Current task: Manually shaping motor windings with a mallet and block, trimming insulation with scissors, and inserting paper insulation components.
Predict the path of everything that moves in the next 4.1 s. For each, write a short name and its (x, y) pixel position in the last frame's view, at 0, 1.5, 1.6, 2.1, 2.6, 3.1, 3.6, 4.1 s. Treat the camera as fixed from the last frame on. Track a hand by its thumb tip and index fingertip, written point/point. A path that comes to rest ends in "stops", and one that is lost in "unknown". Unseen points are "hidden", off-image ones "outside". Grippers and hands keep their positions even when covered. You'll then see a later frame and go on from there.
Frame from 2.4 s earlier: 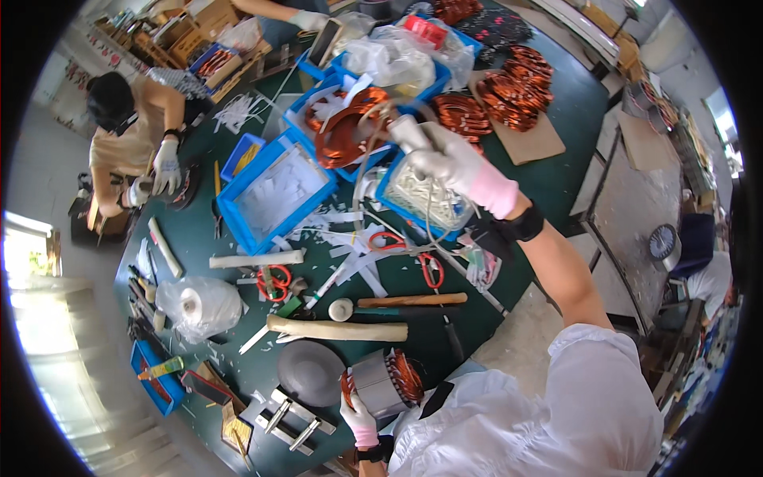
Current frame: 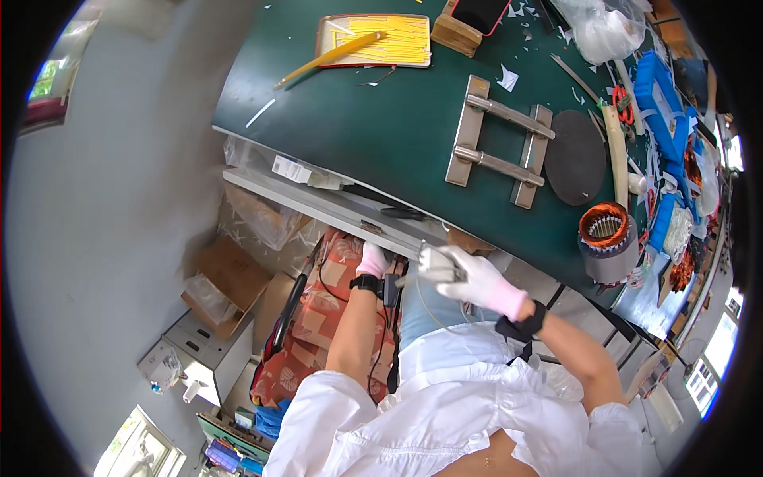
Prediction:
motor stator with copper windings: (608, 242) (608, 242) (608, 242) (608, 242) (608, 242) (608, 242) (608, 242) (588, 226)
large red-handled scissors: (642, 236) (642, 236) (642, 236) (658, 237) (676, 237) (632, 308) (606, 340) (613, 315)
left hand: (374, 226)/(387, 221) (503, 226)/(500, 223) (530, 224)/(526, 221) (535, 233)/(529, 227) (562, 227)/(554, 220) (594, 311)/(594, 306) (592, 234)/(601, 226) (607, 202)/(594, 196)
right hand: (440, 291)/(439, 253) (597, 292)/(597, 286) (607, 280)/(609, 274) (602, 226)/(615, 225) (661, 229)/(664, 233) (605, 306)/(619, 284) (592, 335)/(580, 319) (601, 303)/(582, 302)

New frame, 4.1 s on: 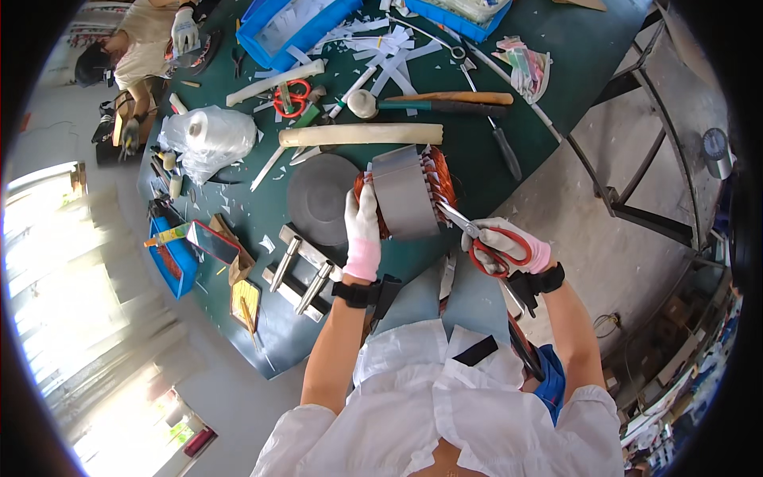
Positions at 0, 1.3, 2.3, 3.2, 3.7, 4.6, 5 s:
motor stator with copper windings: (405, 192) (407, 195) (409, 194) (410, 194) (411, 195) (417, 211) (419, 223)
large red-handled scissors: (489, 240) (487, 235) (493, 236) (487, 237) (486, 227) (491, 242) (499, 255)
left hand: (364, 184)/(372, 179) (367, 189)/(373, 183) (370, 188)/(376, 181) (372, 189)/(379, 184) (374, 191)/(379, 185) (378, 203)/(381, 198) (382, 208)/(390, 214)
right hand: (483, 230)/(472, 251) (477, 234)/(471, 248) (486, 210)/(475, 243) (476, 209)/(464, 243) (472, 197)/(462, 232) (475, 209)/(467, 245) (485, 231)/(476, 262)

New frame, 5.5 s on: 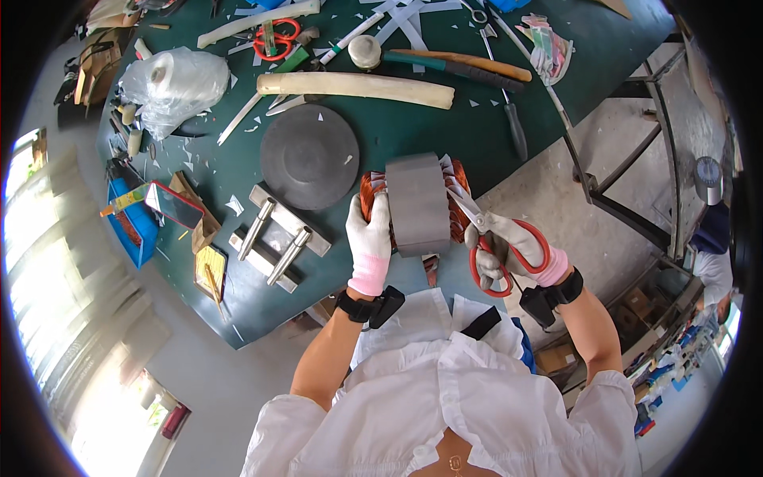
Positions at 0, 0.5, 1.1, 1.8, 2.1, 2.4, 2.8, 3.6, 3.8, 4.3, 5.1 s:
motor stator with copper windings: (417, 204) (418, 205) (418, 210) (424, 217) (426, 226) (419, 169) (416, 150) (417, 157) (417, 158) (417, 159) (416, 167)
large red-handled scissors: (496, 240) (504, 239) (507, 238) (509, 222) (496, 187) (493, 152) (507, 213) (501, 203) (504, 203) (498, 215) (498, 229)
left hand: (379, 192)/(381, 192) (381, 196)/(383, 197) (385, 210)/(382, 200) (392, 224)/(386, 215) (386, 195)/(404, 204) (373, 151)/(384, 155) (372, 144)/(378, 139) (374, 122)/(380, 141) (373, 125)/(380, 144) (374, 125)/(378, 145) (374, 129)/(377, 152)
right hand: (490, 211)/(471, 248) (491, 210)/(485, 247) (496, 207)/(483, 245) (494, 193)/(490, 233) (476, 181)/(475, 182) (465, 152)/(470, 137) (517, 184)/(483, 216) (501, 178)/(477, 212) (498, 178)/(480, 213) (501, 190)/(475, 223) (497, 209)/(474, 237)

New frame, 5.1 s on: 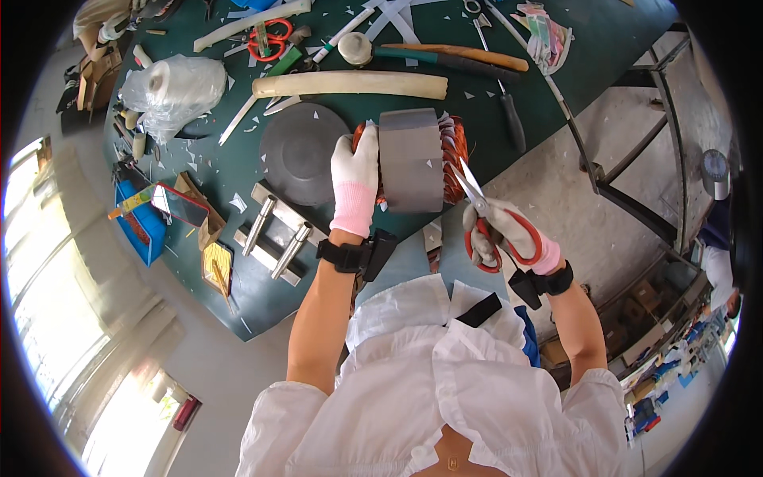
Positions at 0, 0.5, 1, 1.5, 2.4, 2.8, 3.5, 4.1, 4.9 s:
motor stator with copper windings: (411, 160) (410, 161) (414, 175) (414, 180) (416, 198) (416, 200) (418, 206) (419, 209) (422, 214)
large red-handled scissors: (492, 222) (496, 212) (490, 225) (491, 232) (493, 250) (510, 244) (499, 254) (500, 258) (505, 239)
left hand: (368, 124)/(373, 147) (369, 131)/(371, 153) (373, 146)/(376, 151) (375, 150)/(375, 152) (378, 186)/(381, 189) (378, 191)/(380, 191) (382, 204)/(383, 201) (383, 210)/(384, 205) (385, 223)/(386, 210)
right hand: (491, 203)/(469, 230) (492, 195)/(475, 224) (486, 204)/(468, 236) (494, 198)/(473, 233) (487, 224)/(474, 257) (509, 217)/(491, 249) (492, 221)/(480, 258) (486, 236)/(477, 267) (492, 228)/(493, 254)

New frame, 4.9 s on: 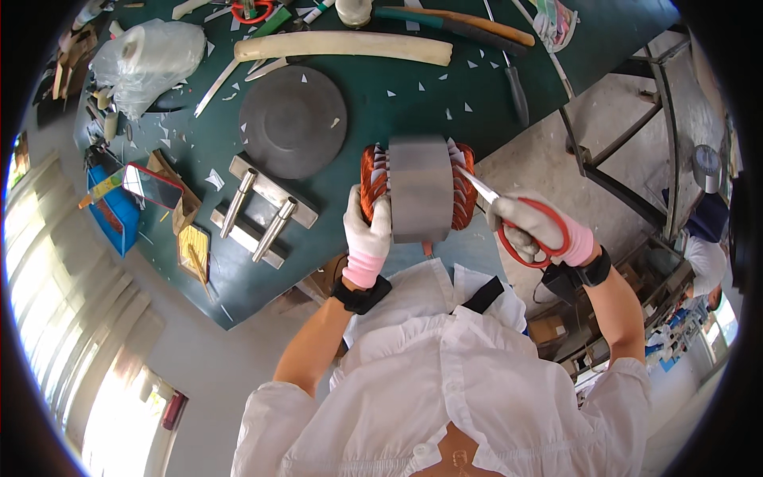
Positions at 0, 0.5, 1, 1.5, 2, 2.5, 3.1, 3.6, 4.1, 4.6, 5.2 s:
motor stator with copper windings: (420, 188) (417, 155) (414, 128) (413, 123) (414, 124) (415, 128) (417, 146) (416, 153) (419, 150) (423, 158) (375, 175)
large red-handled scissors: (514, 216) (491, 146) (508, 209) (498, 183) (500, 186) (510, 203) (498, 209) (495, 215) (482, 80) stops
dark gray round turntable: (293, 122) (293, 122) (293, 122) (293, 122) (293, 122) (293, 122) (293, 122) (293, 122) (293, 122) (338, 118) (331, 132)
left hand: (379, 198)/(379, 184) (376, 133)/(385, 143) (368, 89)/(377, 108) (366, 86)/(370, 108) (367, 87)/(369, 110) (369, 96)/(371, 107) (372, 138)/(373, 136) (374, 123)/(381, 139) (353, 119)/(363, 130) (308, 120)/(281, 103) (351, 154)/(343, 171)
right hand: (501, 204)/(500, 232) (470, 142)/(472, 124) (520, 188)/(482, 210) (500, 160)/(478, 194) (499, 154)/(475, 190) (512, 175)/(487, 206) (491, 193)/(479, 219) (493, 187)/(474, 221) (495, 93)/(500, 72) (467, 162)/(459, 146) (424, 186)/(420, 178)

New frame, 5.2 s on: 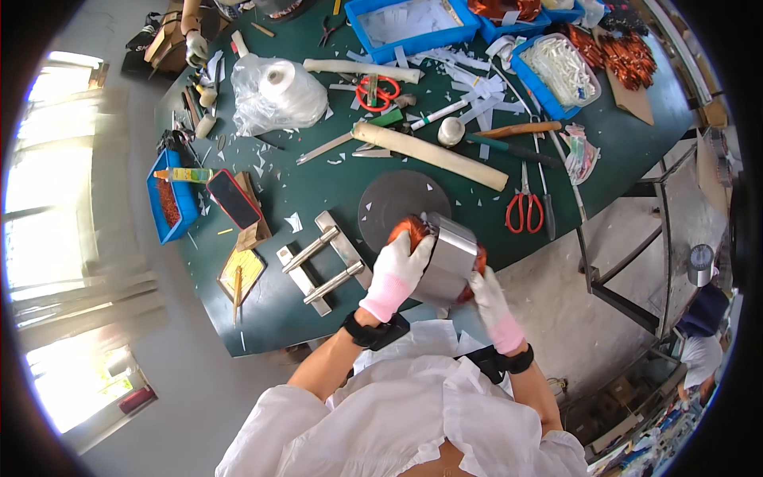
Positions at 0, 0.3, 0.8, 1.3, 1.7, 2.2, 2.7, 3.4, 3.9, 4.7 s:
motor stator with copper windings: (439, 258) (400, 214) (405, 215) (403, 202) (402, 207) (401, 205) (410, 191) (411, 193) (412, 196) (404, 211)
long thick cream plastic rod: (432, 154) (432, 154) (423, 146) (407, 2) (415, 50) (579, 21) (421, 179) (613, 55) (440, 166) (421, 161)
left hand: (427, 238)/(414, 249) (426, 250)/(411, 244) (377, 223)/(357, 199) (451, 211)/(426, 213) (442, 203)/(422, 211) (447, 197)/(424, 205) (456, 196)/(433, 199) (458, 194)/(436, 201) (456, 209)/(436, 212) (446, 229)/(427, 228)
right hand: (473, 272)/(468, 268) (439, 246)/(446, 231) (472, 187)/(472, 161) (512, 95)/(509, 62) (510, 109)/(509, 88) (518, 116)/(512, 95) (489, 181)/(499, 159) (527, 159)/(529, 140) (495, 206)/(509, 185) (490, 192)/(500, 164)

